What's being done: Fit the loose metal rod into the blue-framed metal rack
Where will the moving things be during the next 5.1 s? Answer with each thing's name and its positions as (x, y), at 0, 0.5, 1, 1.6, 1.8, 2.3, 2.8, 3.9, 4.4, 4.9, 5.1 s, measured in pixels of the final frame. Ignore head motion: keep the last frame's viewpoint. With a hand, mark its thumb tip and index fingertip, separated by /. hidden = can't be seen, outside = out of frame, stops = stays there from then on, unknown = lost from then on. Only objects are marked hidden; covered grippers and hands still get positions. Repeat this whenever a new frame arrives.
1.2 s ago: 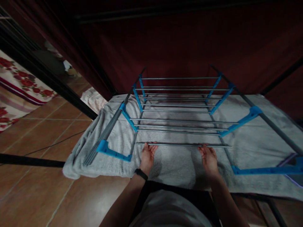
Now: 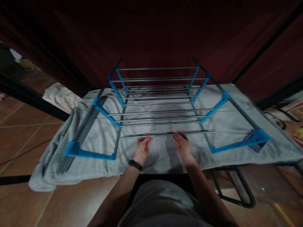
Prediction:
silver metal rod: (167, 134) (162, 135) (161, 136) (160, 136) (159, 136) (156, 138) (157, 139) (155, 137) stops
left hand: (150, 136)/(145, 138) (154, 135)/(149, 139) (148, 135)/(150, 137) (148, 135)/(148, 138) (145, 134)/(146, 137) (129, 138)/(130, 139) (124, 139)/(125, 141) (148, 137)/(143, 139) (147, 136)/(142, 137) stops
right hand: (177, 135)/(179, 134) (171, 136)/(171, 136) (171, 136)/(171, 137) (171, 137)/(171, 137) (171, 138)/(171, 138) (171, 139)/(171, 138) (172, 138)/(171, 137) (171, 138)/(171, 136) (172, 137)/(172, 137) (178, 136)/(176, 137) (178, 137)/(176, 138)

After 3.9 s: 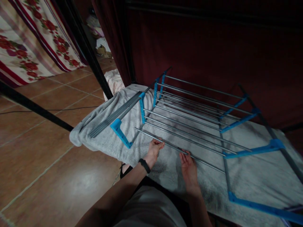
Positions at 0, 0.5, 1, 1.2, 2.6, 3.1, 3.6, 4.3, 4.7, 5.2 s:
silver metal rod: (172, 146) (172, 146) (173, 146) (173, 146) (173, 144) (173, 138) (172, 129) (199, 99) (189, 132) (180, 146)
left hand: (167, 142)/(160, 141) (166, 141)/(161, 140) (167, 140)/(162, 141) (166, 140)/(162, 141) (157, 130)/(155, 130) (162, 125)/(161, 125) (171, 122)/(169, 121) (171, 128)/(175, 123) (169, 135)/(176, 132) (165, 147)/(173, 145)
right hand: (187, 155)/(187, 153) (188, 155)/(188, 155) (194, 157)/(191, 157) (194, 157)/(192, 157) unknown

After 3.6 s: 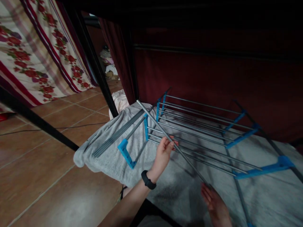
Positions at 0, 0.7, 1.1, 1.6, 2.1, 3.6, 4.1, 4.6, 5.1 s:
silver metal rod: (176, 147) (199, 118) (194, 150) (186, 166) (182, 171) (185, 169) stops
left hand: (176, 141)/(173, 139) (176, 146)/(179, 141) (174, 153)/(180, 149) (171, 166)/(179, 163) (171, 170)/(177, 168) (149, 154)/(150, 151) (147, 152)/(146, 149) (149, 150)/(145, 151) (155, 156)/(153, 157)
right hand: (210, 191)/(209, 188) (189, 177)/(186, 176) (205, 180)/(204, 176) (213, 188)/(213, 185) unknown

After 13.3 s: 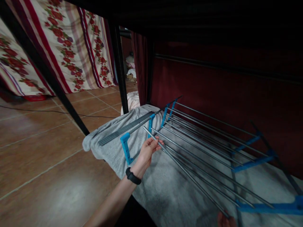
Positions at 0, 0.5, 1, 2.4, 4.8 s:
silver metal rod: (177, 162) (178, 165) (177, 164) (186, 166) (182, 170)
left hand: (161, 139)/(159, 139) (154, 134)/(153, 134) (154, 135)/(153, 135) (155, 149)/(151, 148) (155, 143)/(151, 140)

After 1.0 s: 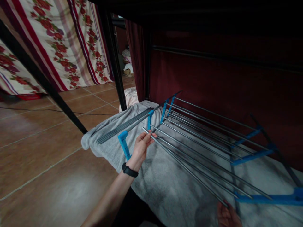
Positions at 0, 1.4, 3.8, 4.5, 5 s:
silver metal rod: (178, 160) (186, 162) (182, 166) (181, 163) (182, 164)
left hand: (154, 132)/(153, 132) (155, 146)/(151, 145) (155, 140)/(151, 137) (163, 147)/(158, 143) (168, 151)/(162, 147)
right hand: (228, 204)/(230, 205) (249, 193)/(242, 189) unknown

